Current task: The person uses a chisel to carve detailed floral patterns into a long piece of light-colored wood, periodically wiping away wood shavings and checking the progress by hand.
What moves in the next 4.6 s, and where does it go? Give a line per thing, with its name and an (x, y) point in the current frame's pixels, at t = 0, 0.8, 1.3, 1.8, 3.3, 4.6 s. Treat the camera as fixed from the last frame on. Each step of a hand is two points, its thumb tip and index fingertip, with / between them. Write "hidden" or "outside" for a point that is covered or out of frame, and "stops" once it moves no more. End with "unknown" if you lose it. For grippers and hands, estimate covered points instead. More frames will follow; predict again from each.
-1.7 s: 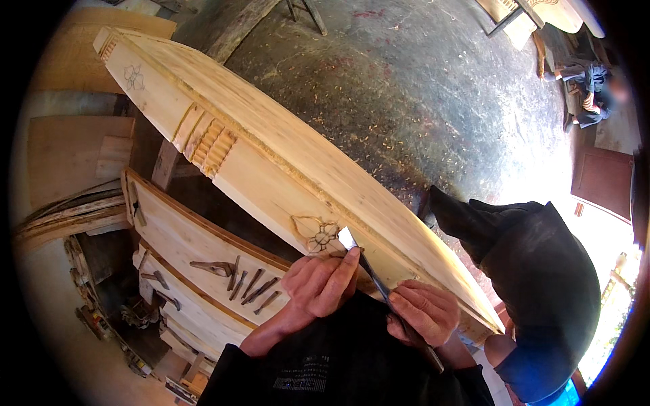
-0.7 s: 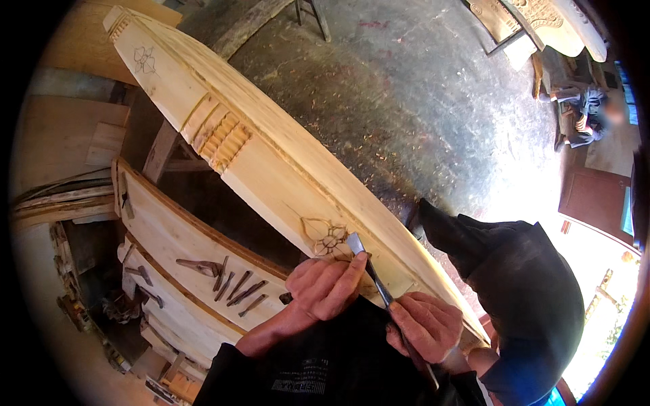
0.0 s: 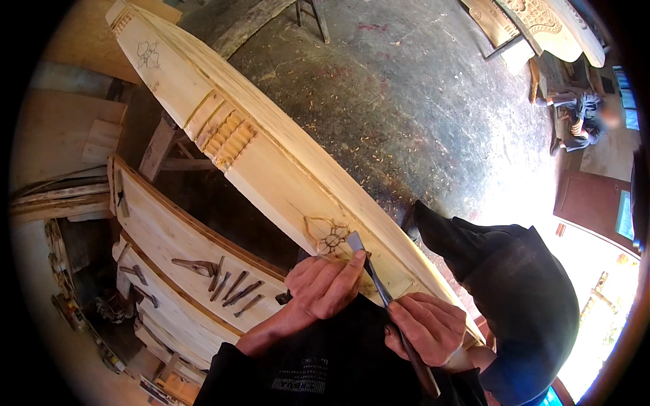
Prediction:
flat chisel with dark wooden handle: (391, 307) (362, 307) (327, 312) (367, 313) (419, 288) (406, 293)
left hand: (348, 259)/(361, 251) (343, 256)/(349, 248) (338, 272)/(345, 270) (347, 258)/(350, 257) (364, 266)/(377, 251) (370, 265)/(379, 243)
right hand: (391, 323)/(396, 304) (348, 330)/(363, 309) (339, 331)/(342, 305) (355, 338)/(372, 313) (423, 294)/(412, 275) (414, 293)/(403, 279)

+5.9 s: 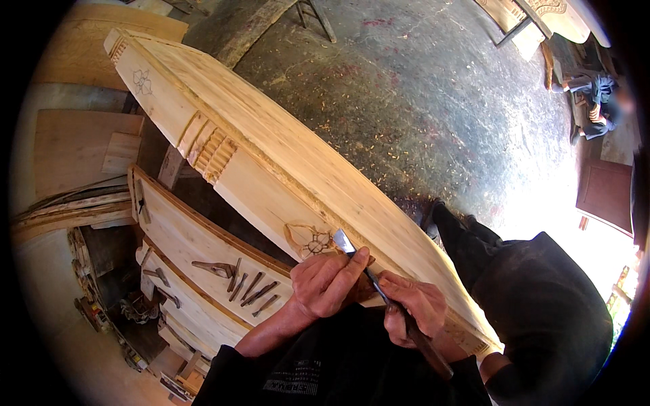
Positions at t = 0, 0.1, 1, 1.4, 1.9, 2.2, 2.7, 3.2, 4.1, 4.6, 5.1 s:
flat chisel with dark wooden handle: (390, 301) (390, 300) (393, 303) (393, 299) (402, 292) (400, 290) (408, 284) (408, 278) (414, 281) stops
left hand: (366, 270)/(363, 248) (363, 269)/(363, 246) (354, 264)/(365, 247) (354, 262)/(365, 243) (359, 263)/(367, 243) (361, 261)/(366, 242) (363, 260)/(368, 241) (360, 259)/(367, 239) (308, 253)/(301, 244) (367, 267)/(378, 242) (367, 264)/(378, 240)
right hand: (393, 302)/(386, 286) (393, 301)/(385, 283) (392, 302)/(387, 285) (395, 297)/(387, 279) (403, 288)/(395, 274) (405, 289)/(395, 272) (406, 284)/(398, 269) (404, 285)/(400, 269) (413, 298)/(406, 270) (413, 293)/(406, 274) (412, 289)/(404, 268)

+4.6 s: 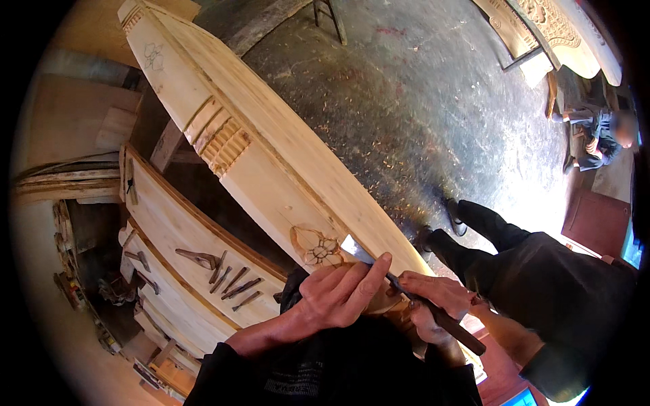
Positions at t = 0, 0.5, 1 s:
right hand: (409, 304)/(405, 285) (408, 299)/(403, 280) (413, 288)/(403, 273)

